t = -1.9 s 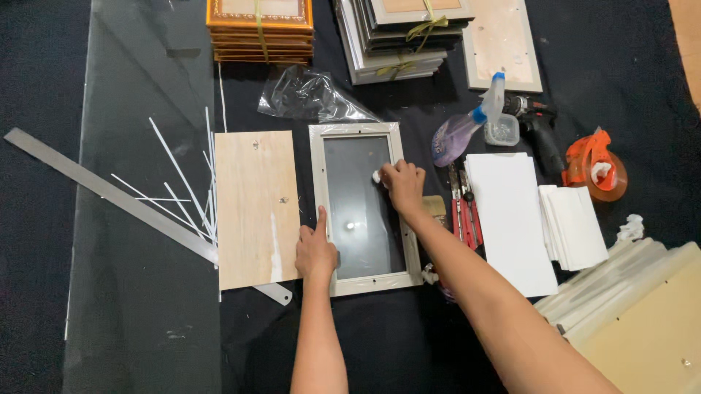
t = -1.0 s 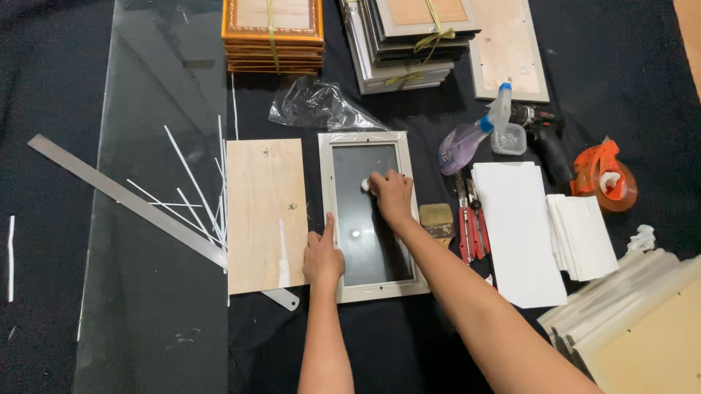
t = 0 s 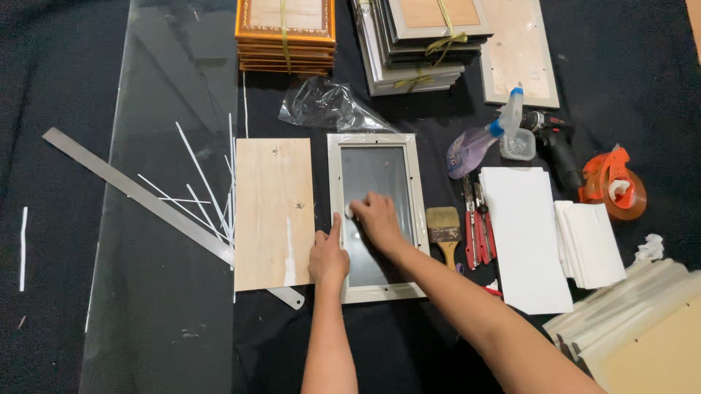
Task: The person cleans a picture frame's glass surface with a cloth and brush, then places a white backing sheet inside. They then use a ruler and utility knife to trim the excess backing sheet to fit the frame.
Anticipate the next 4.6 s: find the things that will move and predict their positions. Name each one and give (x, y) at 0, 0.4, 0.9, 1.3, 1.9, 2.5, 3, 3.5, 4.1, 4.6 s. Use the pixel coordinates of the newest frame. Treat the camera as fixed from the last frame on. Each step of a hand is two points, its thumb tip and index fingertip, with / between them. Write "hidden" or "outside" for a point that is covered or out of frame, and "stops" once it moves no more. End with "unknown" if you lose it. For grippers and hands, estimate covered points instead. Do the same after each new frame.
crumpled white wiping tissue: (350, 211) (359, 258) (347, 220) (349, 282) (399, 286) (450, 336) stops
wide paintbrush with red-tipped handle: (445, 236) (445, 236) (445, 236) (445, 236) (445, 236) (445, 236) (445, 236) (447, 237) (397, 265) (382, 271)
left hand: (339, 252)/(336, 218) (338, 253)/(336, 218) (336, 250)/(337, 218) (332, 245)/(336, 217) (348, 251)/(337, 218) (341, 244)/(318, 222) (335, 233)/(321, 231) (332, 228)/(330, 225) stops
right hand: (353, 213)/(360, 216) (364, 261)/(369, 262) (349, 223)/(350, 223) (356, 283)/(353, 286) (395, 280)/(396, 282) (438, 312)/(436, 309) (422, 270)/(424, 262) (442, 271)/(457, 253) (430, 244)/(426, 247) (399, 263)/(400, 262)

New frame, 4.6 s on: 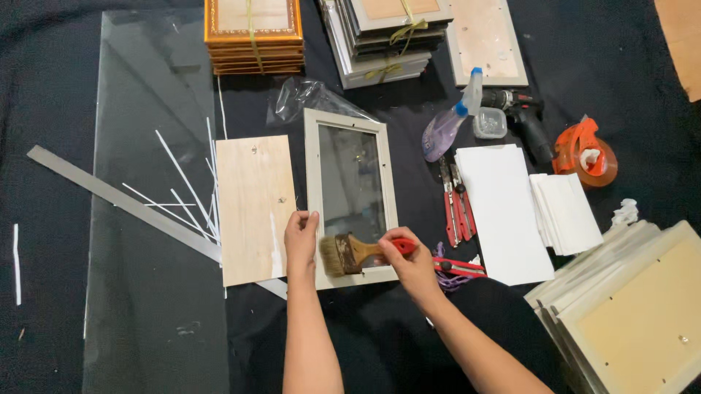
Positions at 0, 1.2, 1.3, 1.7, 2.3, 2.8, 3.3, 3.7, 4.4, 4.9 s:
wide paintbrush with red-tipped handle: (358, 252) (367, 214) (355, 215) (356, 194) (390, 164) (398, 135) (403, 129) (378, 134) (405, 120) (325, 126)
right hand: (375, 243)/(376, 243) (393, 198)/(395, 199) (377, 199)/(380, 199) (379, 179)/(381, 177) (400, 140)/(405, 142) (398, 116)/(404, 116) (398, 115)/(405, 114) (395, 110)/(401, 111) (415, 101)/(420, 103) (329, 137)/(330, 128)

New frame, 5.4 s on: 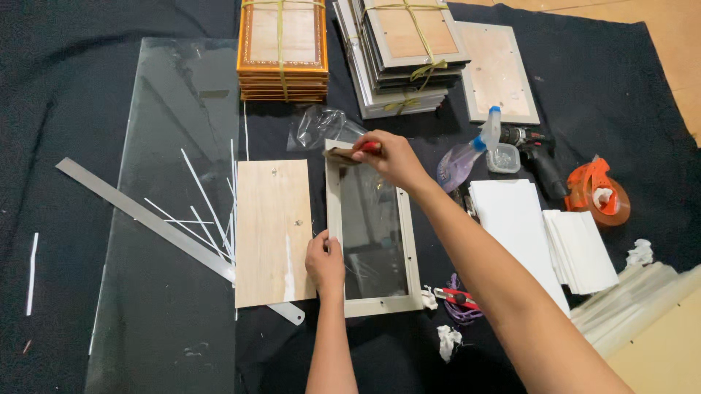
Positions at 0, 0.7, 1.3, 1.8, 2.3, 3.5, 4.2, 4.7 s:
wide paintbrush with red-tipped handle: (348, 154) (407, 154) (418, 243) (432, 257) (424, 278) (385, 283) (359, 163) (362, 147)
right hand: (353, 157)/(354, 147) (418, 143)/(419, 141) (427, 238)/(428, 237) (447, 251)/(446, 251) (442, 272)/(442, 273) (406, 255)/(407, 258) (377, 133)/(380, 138) (375, 141)/(377, 141)

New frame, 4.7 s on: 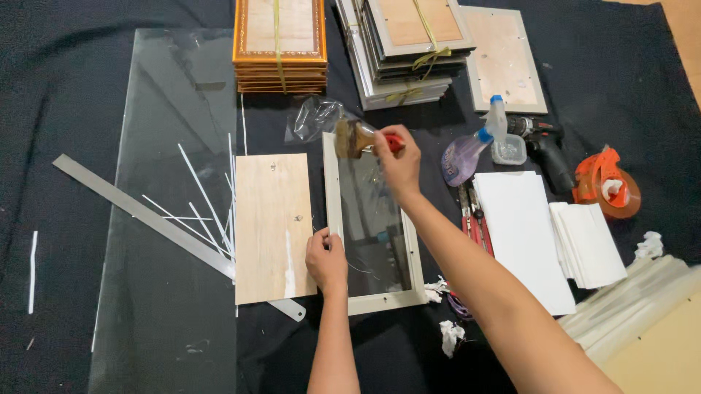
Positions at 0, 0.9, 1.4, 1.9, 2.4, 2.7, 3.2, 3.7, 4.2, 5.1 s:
wide paintbrush with red-tipped handle: (363, 140) (423, 178) (433, 190) (438, 212) (433, 238) (426, 255) (444, 260) (453, 241) stops
right hand: (375, 133)/(377, 133) (429, 156)/(433, 160) (440, 172)/(443, 176) (445, 196)/(448, 200) (449, 228)/(451, 229) (442, 245)/(445, 244) (459, 249)/(461, 248) (452, 275)/(452, 269) (528, 265)/(533, 265) (522, 269)/(520, 265)

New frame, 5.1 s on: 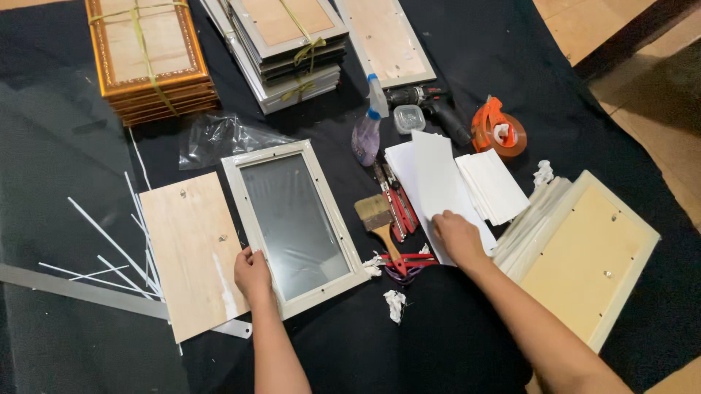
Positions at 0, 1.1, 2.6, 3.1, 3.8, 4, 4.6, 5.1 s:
white backing sheet: (440, 195) (438, 202) (297, 242) (296, 225) stops
left hand: (258, 253)/(254, 248) (263, 255)/(254, 251) (263, 260)/(248, 254) (269, 266)/(258, 252) (275, 275)/(261, 245) stops
right hand: (439, 228)/(438, 225) (431, 243)/(432, 241) (347, 257)/(347, 246) (346, 248)/(343, 240) (343, 255)/(342, 238) (342, 256)/(339, 243) (353, 259)/(355, 253) (349, 267)/(354, 259)

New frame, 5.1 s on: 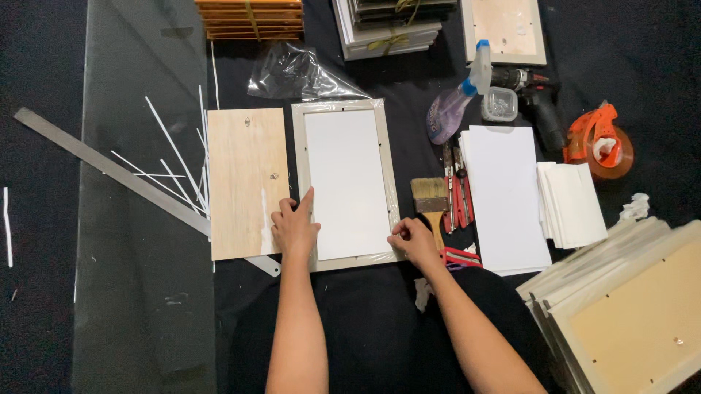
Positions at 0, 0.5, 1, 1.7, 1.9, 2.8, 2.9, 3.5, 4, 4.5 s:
white backing sheet: (346, 184) (347, 185) (347, 185) (346, 186) (346, 186) (347, 195) (344, 204) (331, 202) stops
red utility knife: (461, 257) (461, 257) (461, 257) (461, 257) (461, 257) (461, 257) (461, 257) (452, 243) (443, 230) (427, 261)
left hand: (317, 226)/(310, 193) (317, 227)/(310, 193) (317, 227)/(310, 193) (321, 231)/(310, 197) (305, 215)/(291, 198) (300, 234)/(304, 234) (307, 230)/(308, 229) (305, 247)/(300, 231) stops
right hand: (388, 241)/(395, 235) (389, 241)/(395, 235) (388, 235)/(390, 232) (386, 246)/(391, 237) (388, 243)/(391, 234) (389, 253)/(392, 241) (390, 262)/(393, 249) (431, 253)/(425, 240) (428, 238)/(441, 230) (424, 225)/(417, 232)

